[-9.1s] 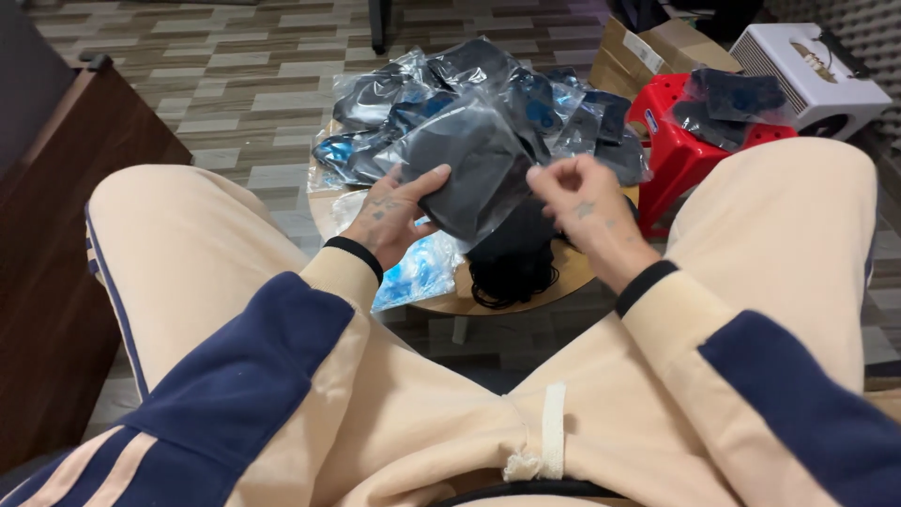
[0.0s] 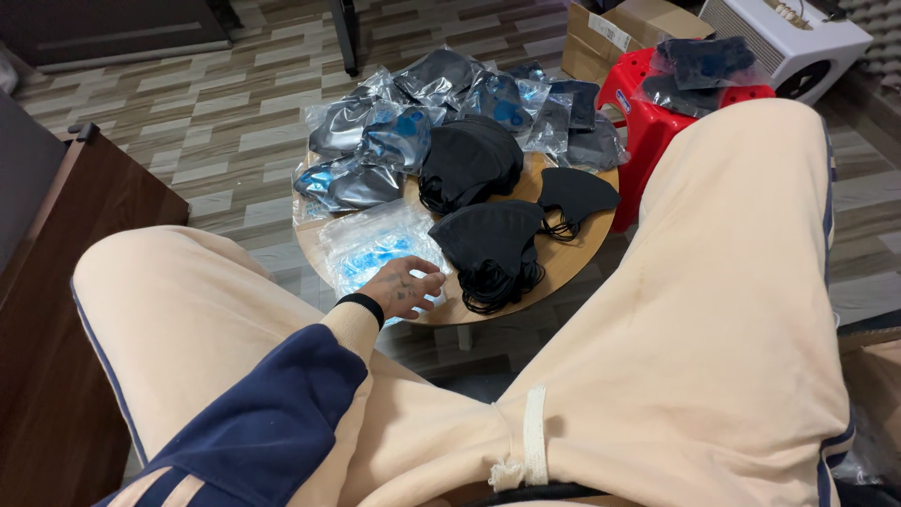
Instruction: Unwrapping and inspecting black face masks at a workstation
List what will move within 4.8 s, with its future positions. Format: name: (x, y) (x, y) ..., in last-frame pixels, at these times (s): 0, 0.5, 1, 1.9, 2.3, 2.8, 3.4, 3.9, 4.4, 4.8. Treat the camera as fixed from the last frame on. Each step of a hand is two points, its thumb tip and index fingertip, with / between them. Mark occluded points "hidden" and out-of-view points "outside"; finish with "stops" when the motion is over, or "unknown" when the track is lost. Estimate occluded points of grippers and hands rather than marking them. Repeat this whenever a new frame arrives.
thick stack of black masks: hidden hidden (807, 45) (568, 196) stops
black face mask bunch: hidden hidden hidden hidden hidden hidden (478, 246) (480, 251) (424, 257) (423, 257)
left hand: (444, 277)/(435, 275) (453, 266)/(444, 264) (450, 266)/(442, 264) (445, 269)/(440, 271) (448, 268)/(443, 269) (453, 265)/(446, 262) (453, 269)/(449, 265) (470, 217)/(450, 231) (422, 233)/(415, 247) (420, 236)/(408, 249)

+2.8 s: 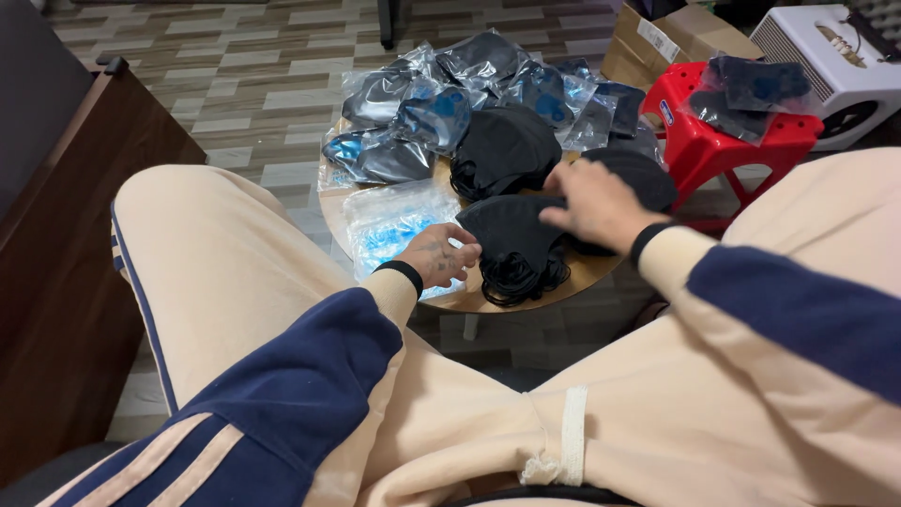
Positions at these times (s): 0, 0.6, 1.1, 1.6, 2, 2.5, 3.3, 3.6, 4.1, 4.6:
black face mask bunch: hidden (508, 232) (515, 237) (456, 235) (455, 235) (455, 235) (443, 224) (475, 235) (492, 235) (496, 232)
black face mask: hidden hidden hidden (515, 227) (515, 227) (525, 221) (493, 226) (497, 228) hidden hidden
left hand: (481, 248)/(472, 244) (480, 252)/(474, 248) (518, 199)/(486, 212) (459, 211)/(446, 224) (457, 213)/(438, 226) (455, 212)/(434, 219) (461, 202)/(452, 214) (484, 194)/(486, 217) (469, 189)/(476, 215) (449, 173)/(469, 172)
right hand: (547, 215)/(553, 184) (547, 222)/(548, 197) (540, 215)/(533, 204) (546, 230)/(550, 207) (541, 245)/(548, 200) (554, 210)/(556, 196) (521, 215)/(517, 204) (522, 214)/(530, 211) (519, 209)/(518, 214) (520, 206)/(507, 218)

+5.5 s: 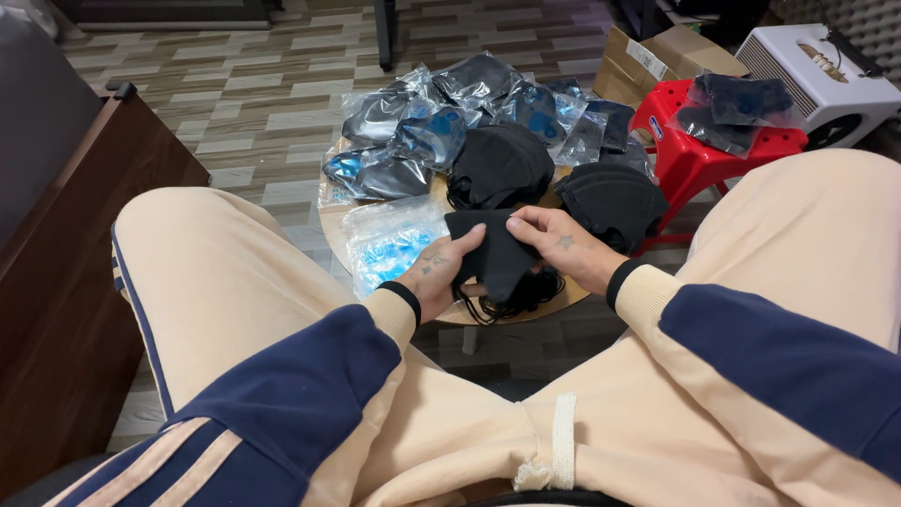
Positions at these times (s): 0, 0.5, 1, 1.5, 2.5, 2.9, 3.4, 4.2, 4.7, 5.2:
black face mask bunch: (491, 246) (468, 251) (464, 252) (451, 246) (482, 251) (497, 243) (495, 247) (471, 254) (467, 253) (450, 243)
black face mask: hidden (517, 234) (517, 237) (534, 231) (498, 247) hidden hidden hidden hidden hidden
black face mask: hidden hidden hidden hidden hidden hidden hidden (516, 233) (522, 240) (536, 228)
left hand: (486, 219)/(489, 235) (454, 229)/(452, 243) (452, 230)/(449, 241) (436, 225)/(436, 238) (461, 206)/(472, 234) (441, 188)/(465, 186) (465, 199)/(487, 213) (456, 230)/(450, 239) (455, 232)/(451, 241) (434, 225)/(429, 236)
right hand: (509, 223)/(501, 231) (526, 257)/(522, 251) (541, 236)/(543, 215) (558, 205)/(552, 202) (516, 227)/(520, 222) (521, 216)/(513, 227) (516, 217)/(506, 231) (526, 259)/(525, 251) (548, 225)/(547, 215) (559, 207)/(555, 204)

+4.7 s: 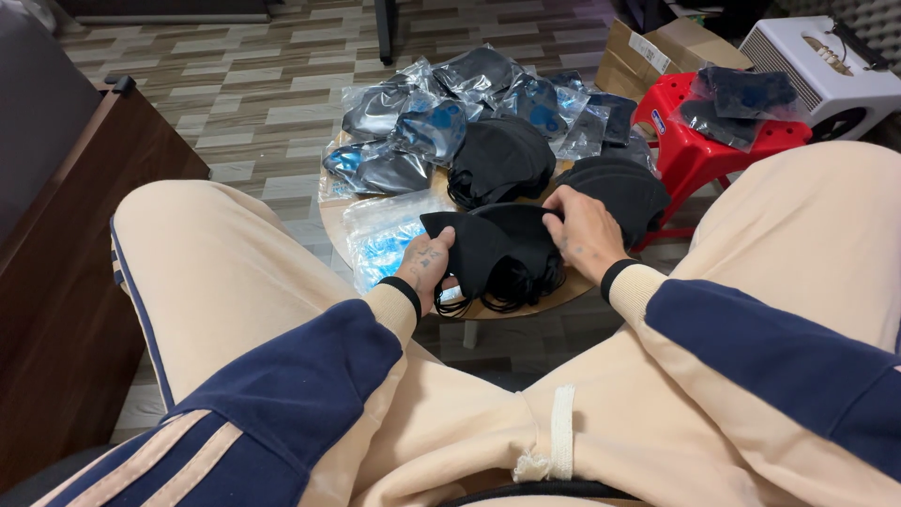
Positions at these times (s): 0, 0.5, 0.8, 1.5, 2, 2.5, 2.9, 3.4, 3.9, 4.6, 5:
black face mask bunch: (467, 246) (451, 237) (471, 244) (489, 243) (494, 238) (479, 248) (469, 248) (454, 242) (454, 240) (463, 244) (481, 246)
black face mask: (522, 234) (537, 222) (491, 240) hidden hidden hidden hidden hidden hidden hidden hidden
left hand: (455, 225)/(452, 235) (434, 219)/(429, 230) (476, 217)/(473, 228) (464, 205)/(479, 229) (449, 185)/(470, 186) (456, 217)/(455, 237) (449, 215)/(446, 236) (434, 211)/(433, 229) (435, 212)/(427, 228) (450, 203)/(450, 226) (477, 197)/(484, 228)
right hand: (548, 219)/(548, 208) (560, 200)/(556, 198) (514, 226)/(514, 218) (515, 220)/(514, 222) (515, 212)/(503, 224) (513, 228)/(513, 230) (526, 240)/(524, 239) (532, 250)/(530, 244) (554, 219)/(555, 206) (531, 211)/(527, 201) (520, 224)/(526, 222)

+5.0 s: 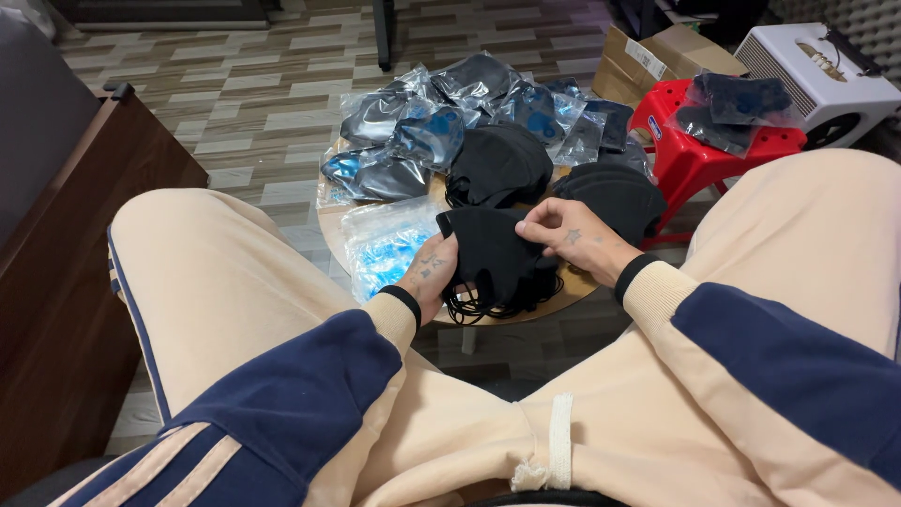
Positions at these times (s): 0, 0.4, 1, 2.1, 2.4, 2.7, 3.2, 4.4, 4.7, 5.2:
black face mask bunch: (479, 252) (488, 248) (494, 242) (515, 208) (520, 200) (503, 213) (477, 251) (457, 249) (453, 245) (475, 251)
black face mask: hidden hidden hidden hidden hidden hidden hidden (536, 218) (533, 225) (490, 242)
left hand: (475, 204)/(482, 234) (462, 204)/(473, 230) (449, 190)/(469, 184) (490, 243)/(488, 239) (497, 241)/(474, 235) (462, 178)/(462, 197) (463, 236)/(452, 247) (448, 234)/(433, 245) (449, 227)/(439, 237) (486, 231)/(484, 236)
right hand: (518, 230)/(524, 228) (517, 222)/(515, 222) (519, 217)/(507, 227) (549, 185)/(541, 186) (558, 176)/(551, 179) (530, 194)/(523, 194) (523, 224)/(523, 220) (575, 194)/(572, 188) (555, 199)/(549, 195) (517, 230)/(521, 232)

